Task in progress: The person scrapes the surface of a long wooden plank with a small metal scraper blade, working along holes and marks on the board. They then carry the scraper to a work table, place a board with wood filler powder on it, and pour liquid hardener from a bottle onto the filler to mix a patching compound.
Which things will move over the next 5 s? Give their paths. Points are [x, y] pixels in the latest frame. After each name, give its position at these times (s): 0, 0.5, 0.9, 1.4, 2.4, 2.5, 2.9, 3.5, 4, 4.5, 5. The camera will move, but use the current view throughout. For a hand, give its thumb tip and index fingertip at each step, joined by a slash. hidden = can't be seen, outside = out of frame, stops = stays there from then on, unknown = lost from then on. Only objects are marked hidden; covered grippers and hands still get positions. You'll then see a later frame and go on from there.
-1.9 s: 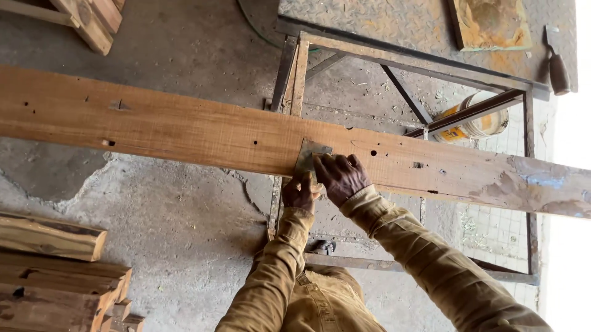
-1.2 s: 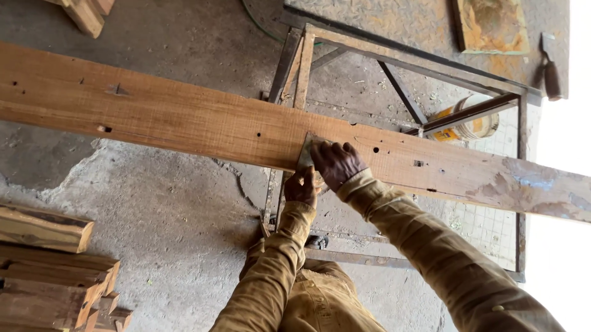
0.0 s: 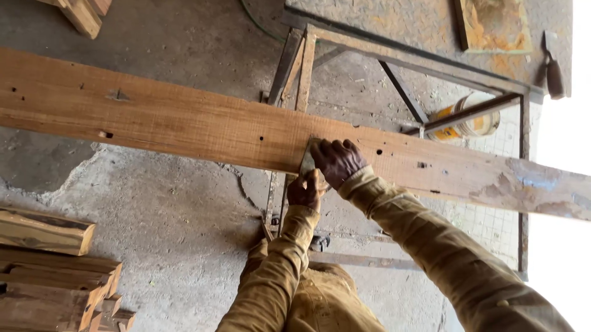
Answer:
left hand: [315, 172]/[317, 171] [315, 175]/[314, 174] [314, 171]/[317, 171] [314, 168]/[314, 169] [313, 168]/[315, 167] [312, 169]/[313, 168] [314, 170]/[315, 170] [310, 168]/[313, 167] [308, 168]/[309, 167] stops
right hand: [325, 157]/[317, 145] [326, 161]/[316, 152] [324, 159]/[317, 146] [326, 159]/[318, 145] [331, 154]/[322, 147] [330, 155]/[321, 147] [333, 156]/[324, 148] [326, 150]/[318, 142] [313, 139]/[304, 136] [318, 148]/[306, 140] [318, 150]/[310, 142]

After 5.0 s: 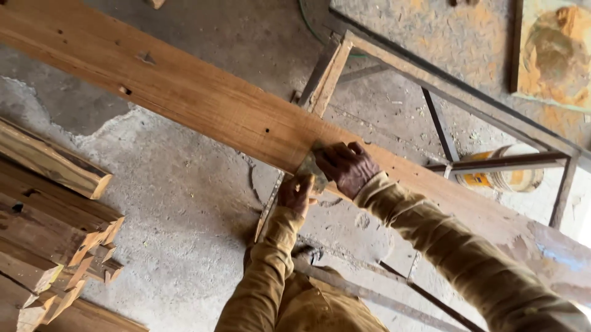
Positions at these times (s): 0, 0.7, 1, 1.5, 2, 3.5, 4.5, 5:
mottled grey metal scraper blade: [313, 168] [319, 167] [308, 168] [328, 186] [340, 179] [334, 175] [329, 174] [337, 186]
dark metal scraper blade: hidden [364, 149] [364, 171] [352, 178] [397, 215] hidden hidden [375, 199]
left hand: [311, 177]/[313, 175] [312, 176]/[316, 178] [300, 197]/[308, 188] [325, 208]/[329, 211] [341, 193]/[339, 204] [333, 189]/[335, 196] [327, 192]/[331, 194] [335, 196]/[337, 205]
right hand: [326, 164]/[319, 155] [367, 151]/[359, 134] [369, 183]/[360, 156] [338, 210]/[345, 191] [402, 218]/[403, 217] [349, 197]/[347, 183] [342, 199]/[337, 182] [375, 193]/[375, 190]

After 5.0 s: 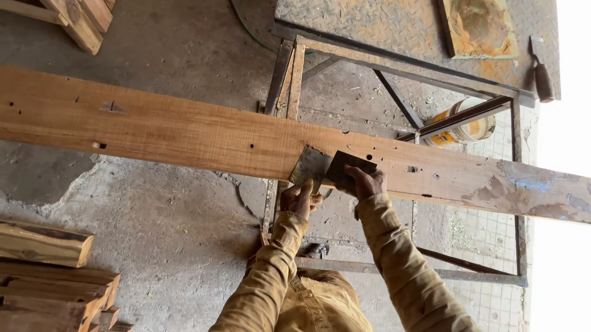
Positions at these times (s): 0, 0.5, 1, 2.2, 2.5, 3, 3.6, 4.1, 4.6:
dark metal scraper blade: [349, 172] [343, 172] [333, 163] [337, 163] [335, 163] [322, 152] [331, 179] [325, 172] [360, 158]
left hand: [310, 179]/[316, 187] [311, 178]/[315, 189] [315, 182]/[318, 194] [308, 177]/[316, 187] [310, 180]/[317, 191] [310, 180]/[315, 181] [301, 185]/[316, 191] [308, 190]/[320, 199] [306, 186]/[320, 195]
right hand: [347, 167]/[348, 164] [340, 165]/[340, 173] [330, 156]/[332, 164] [330, 157]/[333, 161] [330, 155]/[337, 158] [328, 151]/[330, 152] [330, 172]/[332, 181] [325, 167]/[332, 181] [359, 153]/[359, 155]

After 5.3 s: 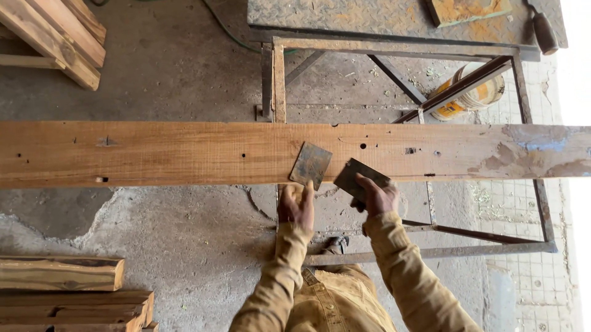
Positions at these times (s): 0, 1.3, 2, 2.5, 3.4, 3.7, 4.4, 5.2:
mottled grey metal scraper blade: [310, 165] [308, 167] [310, 168] [308, 168] [309, 166] [307, 165] [308, 162] [294, 168]
dark metal scraper blade: [361, 181] [338, 182] [359, 181] [326, 181] [321, 173] [318, 170] hidden hidden
left hand: [310, 185]/[300, 187] [304, 179]/[312, 183] [303, 178]/[312, 183] [303, 179]/[310, 184] stops
right hand: [360, 176]/[360, 184] [349, 181]/[349, 170] [351, 185]/[347, 177] [338, 195]/[320, 182] [318, 188]/[309, 174] [316, 179]/[302, 167] [311, 179]/[297, 165] [302, 162]/[283, 143]

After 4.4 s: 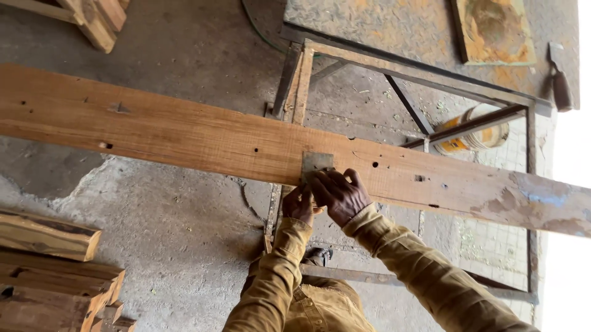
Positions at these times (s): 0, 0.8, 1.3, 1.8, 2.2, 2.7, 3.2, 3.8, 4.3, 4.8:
mottled grey metal scraper blade: [317, 169] [301, 173] [309, 169] [308, 169] [307, 170] [313, 170] [311, 171] [299, 173] [301, 179] [289, 181]
dark metal scraper blade: hidden hidden hidden hidden hidden hidden hidden hidden [387, 184] [372, 190]
left hand: [309, 186]/[313, 183] [308, 185]/[312, 187] [306, 184]/[312, 184] [307, 184]/[311, 187] [307, 183]/[312, 186] [307, 182]/[311, 185] [307, 182]/[309, 181] [302, 181]/[307, 185] [294, 191]/[298, 196] [281, 194]/[285, 196]
right hand: [321, 187]/[309, 172] [312, 169]/[297, 147] [318, 184]/[306, 167] [331, 170]/[312, 151] [327, 174]/[314, 155] [321, 190]/[315, 173] [325, 180]/[315, 167] [306, 152]/[293, 135] [389, 194]/[388, 183] [372, 194]/[373, 190]

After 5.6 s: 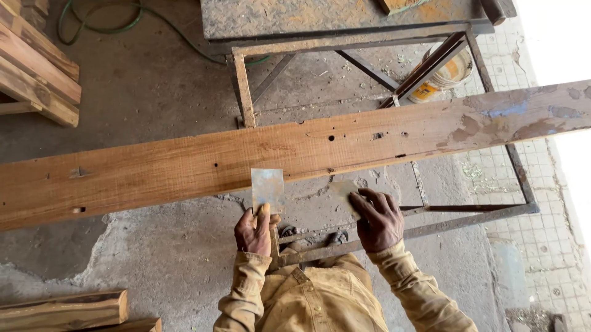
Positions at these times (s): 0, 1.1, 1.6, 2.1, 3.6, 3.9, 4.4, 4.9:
mottled grey metal scraper blade: [268, 191] [290, 170] [288, 174] [281, 179] [289, 178] [286, 180] stops
dark metal scraper blade: [349, 195] [371, 176] [358, 187] [365, 170] [366, 164] [330, 175] [295, 178] [288, 166]
left hand: [266, 208]/[269, 208] [302, 189]/[310, 203] [289, 188]/[293, 192] [279, 192]/[283, 198] [287, 192]/[292, 195] stops
right hand: [359, 206]/[353, 194] [382, 191]/[380, 186] [368, 182]/[370, 187] [399, 158]/[388, 160] [374, 165]/[373, 160] [334, 178]/[318, 170] [300, 189]/[286, 181] [289, 179]/[275, 171]

